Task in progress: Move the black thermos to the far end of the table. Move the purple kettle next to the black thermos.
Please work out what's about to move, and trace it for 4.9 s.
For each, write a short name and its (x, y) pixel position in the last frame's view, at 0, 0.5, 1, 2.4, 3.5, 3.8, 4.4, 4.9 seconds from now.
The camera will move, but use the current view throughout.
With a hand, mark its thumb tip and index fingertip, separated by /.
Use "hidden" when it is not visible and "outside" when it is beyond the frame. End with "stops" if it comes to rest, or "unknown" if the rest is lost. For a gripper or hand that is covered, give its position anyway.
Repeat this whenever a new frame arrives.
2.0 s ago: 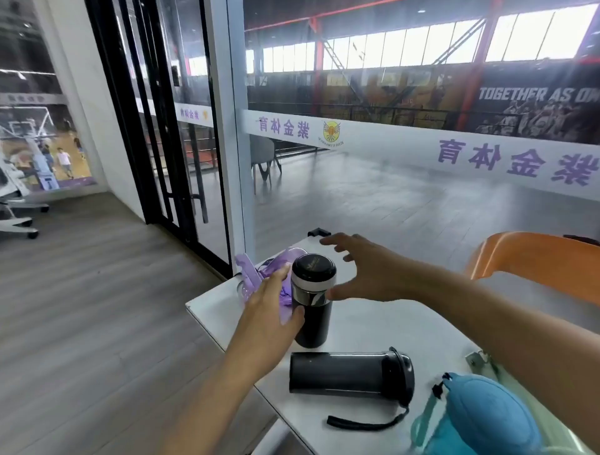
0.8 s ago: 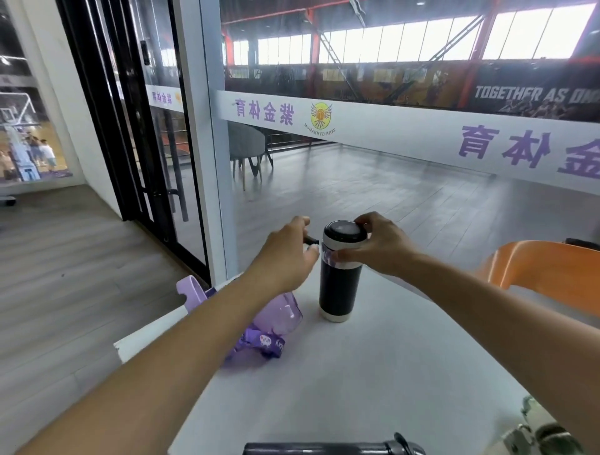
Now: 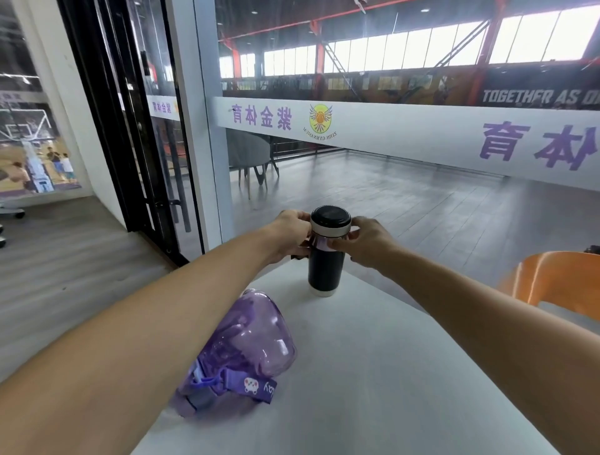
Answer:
purple bottle with strap: (240, 349) (240, 349) (240, 349) (324, 351) (399, 294) (400, 292) (398, 277) (396, 297)
left hand: (306, 235)/(321, 227) (299, 234)/(310, 233) (143, 313)/(162, 289) (298, 339)/(283, 310) (378, 275)/(377, 262) (374, 280)/(380, 258) (274, 326)/(280, 319) (355, 275)/(368, 280)
right hand: (324, 243)/(337, 231) (334, 245)/(342, 235) (266, 342)/(253, 306) (336, 378)/(354, 339) (428, 256)/(431, 272) (430, 251)/(431, 271) (407, 261)/(430, 235) (409, 269)/(417, 243)

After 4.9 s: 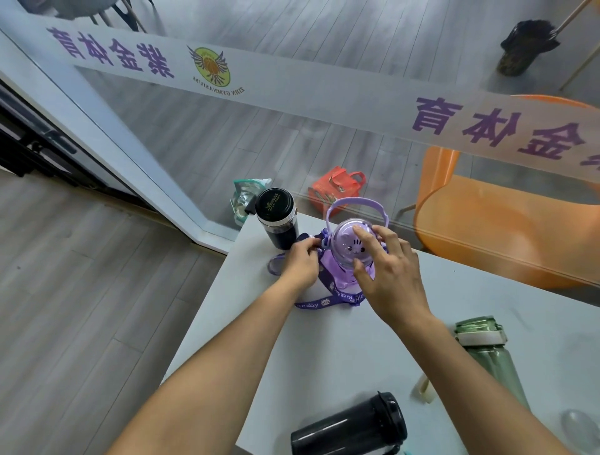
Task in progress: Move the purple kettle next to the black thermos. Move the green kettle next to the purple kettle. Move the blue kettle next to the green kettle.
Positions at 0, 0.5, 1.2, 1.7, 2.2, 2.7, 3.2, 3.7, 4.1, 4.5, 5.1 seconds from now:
green bottle: (492, 366) (492, 366) (492, 366) (492, 366) (494, 379) (472, 271) (448, 262) stops
blue bottle: outside outside outside outside outside outside outside outside outside outside (517, 307)
left hand: (314, 249)/(325, 246) (327, 200)/(342, 222) (348, 328)/(359, 321) (444, 377)/(456, 377) (466, 373)/(482, 362) (448, 289)/(454, 266) (431, 302)/(429, 265) (428, 419)/(453, 399) outside outside (477, 386)/(474, 359)
right hand: (358, 261)/(361, 228) (359, 260)/(362, 229) (439, 318)/(448, 287) (502, 378)/(519, 367) (483, 363)/(494, 344) (465, 299)/(488, 271) (449, 290)/(469, 261) (499, 411)/(494, 382) outside outside (516, 327)/(541, 301)

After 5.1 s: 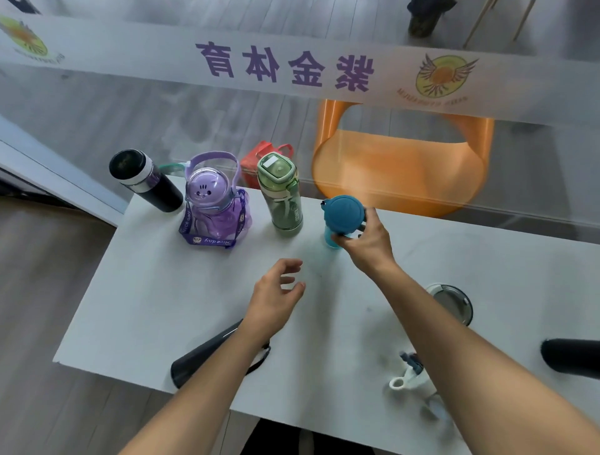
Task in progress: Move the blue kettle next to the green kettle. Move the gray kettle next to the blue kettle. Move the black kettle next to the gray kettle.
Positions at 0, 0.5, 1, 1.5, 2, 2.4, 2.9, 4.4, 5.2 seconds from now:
gray lidded cup: (448, 305) (448, 305) (437, 308) (424, 268) (411, 233) stops
black bottle with wrist strap: (208, 355) (208, 355) (208, 355) (208, 355) (208, 355) (208, 355) (208, 355) (400, 307) (482, 237)
left hand: (301, 283)/(300, 264) (323, 292)/(329, 276) (417, 330)/(417, 304) (416, 285)/(409, 254) (407, 256)/(397, 222) (403, 255)/(393, 219) (340, 312)/(342, 290) (388, 333)/(383, 293) (474, 259)/(469, 222)
right hand: (331, 233)/(352, 210) (366, 251)/(381, 219) (458, 340)/(463, 303) (439, 286)/(451, 252) (425, 249)/(436, 221) (422, 250)/(435, 224) (382, 296)/(389, 279) (430, 313)/(424, 295) (502, 236)/(500, 222)

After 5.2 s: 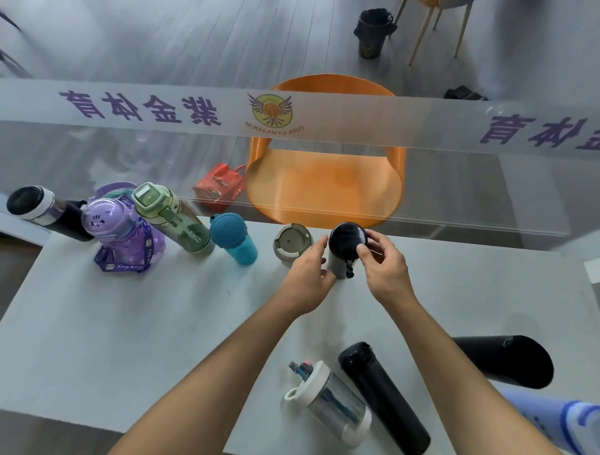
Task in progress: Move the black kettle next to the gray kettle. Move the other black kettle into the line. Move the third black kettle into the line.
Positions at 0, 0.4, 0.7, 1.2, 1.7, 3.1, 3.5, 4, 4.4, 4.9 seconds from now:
black flip-top flask: (384, 399) (384, 399) (384, 399) (384, 399) (384, 399) (413, 253) stops
tall black flask: (503, 360) (503, 360) (503, 360) (503, 360) (503, 360) (503, 360) (503, 360) (503, 360) (503, 360) (490, 329)
left hand: (332, 269)/(331, 235) (306, 257)/(302, 222) (298, 251)/(295, 215) (301, 253)/(293, 212) (327, 349)/(329, 325) (389, 279)/(400, 247) (387, 281)/(393, 249) (396, 340)/(418, 329) (436, 372)/(462, 355) (466, 357)/(493, 325)
right hand: (359, 245)/(363, 233) (334, 257)/(351, 219) (334, 253)/(352, 215) (332, 253)/(362, 210) (361, 368)/(373, 333) (404, 267)/(430, 246) (406, 272)/(433, 250) (428, 363)/(428, 345) (494, 400)/(529, 385) (485, 347)/(510, 323)

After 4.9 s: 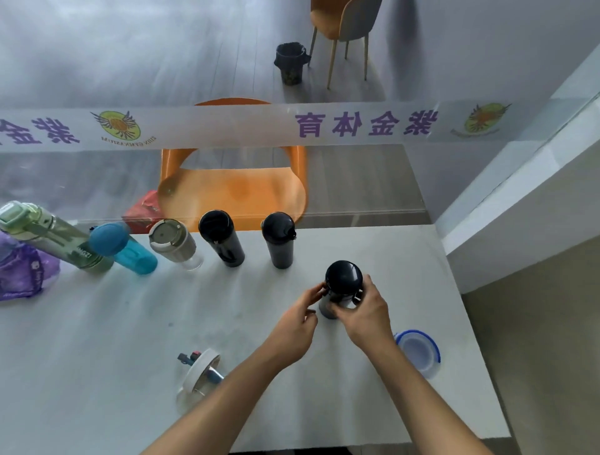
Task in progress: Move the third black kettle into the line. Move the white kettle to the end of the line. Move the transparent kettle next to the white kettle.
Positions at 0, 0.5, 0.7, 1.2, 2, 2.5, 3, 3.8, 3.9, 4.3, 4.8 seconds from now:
tall black flask: (340, 288) (336, 229) stops
white bottle with blue trim: (415, 355) (415, 355) (415, 355) (415, 355) (415, 355) (415, 306) (401, 235) stops
transparent bottle with white lid: (206, 377) (206, 377) (206, 377) (206, 377) (206, 377) (206, 377) (206, 377) (206, 377) (206, 377) (206, 377) (226, 377)
left hand: (312, 312)/(329, 281) (314, 258)/(323, 233) (316, 257)/(322, 230) (321, 257)/(325, 233) (363, 361)/(379, 341) (385, 331)/(401, 304) (382, 260)/(386, 236) (332, 316)/(342, 303) (304, 338)/(314, 324) (194, 399)/(189, 392) (220, 397)/(221, 373)
right hand: (327, 301)/(346, 278) (327, 243)/(340, 222) (326, 239)/(339, 217) (333, 242)/(348, 219) (417, 388)/(432, 341) (404, 324)/(429, 295) (395, 247)/(411, 223) (375, 292)/(376, 284) (346, 307)/(346, 299) (229, 371)/(236, 352) (231, 377)/(242, 343)

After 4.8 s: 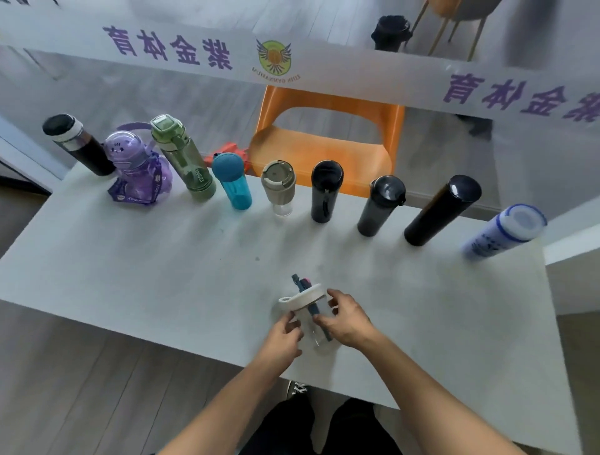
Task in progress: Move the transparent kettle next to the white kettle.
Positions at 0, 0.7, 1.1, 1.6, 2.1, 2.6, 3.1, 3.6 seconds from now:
white bottle with blue trim: (505, 232) (505, 232) (505, 232) (505, 232) (507, 226) (520, 223) (509, 228) (509, 228)
transparent bottle with white lid: (311, 314) (497, 310) (560, 277) (567, 246) (559, 244) (564, 240) (572, 237) (555, 244)
left hand: (302, 330)/(304, 310) (473, 322)/(476, 301) (544, 295)/(541, 271) (558, 269)/(556, 247) (534, 241)/(535, 208) (553, 232)/(554, 191) (484, 211)/(482, 177) (471, 208)/(483, 179)
right hand: (317, 315)/(327, 290) (497, 321)/(517, 304) (556, 292)/(575, 275) (557, 259)/(581, 244) (544, 256)/(572, 230) (545, 247)/(586, 218) (535, 241)/(554, 215) (553, 245)/(569, 224)

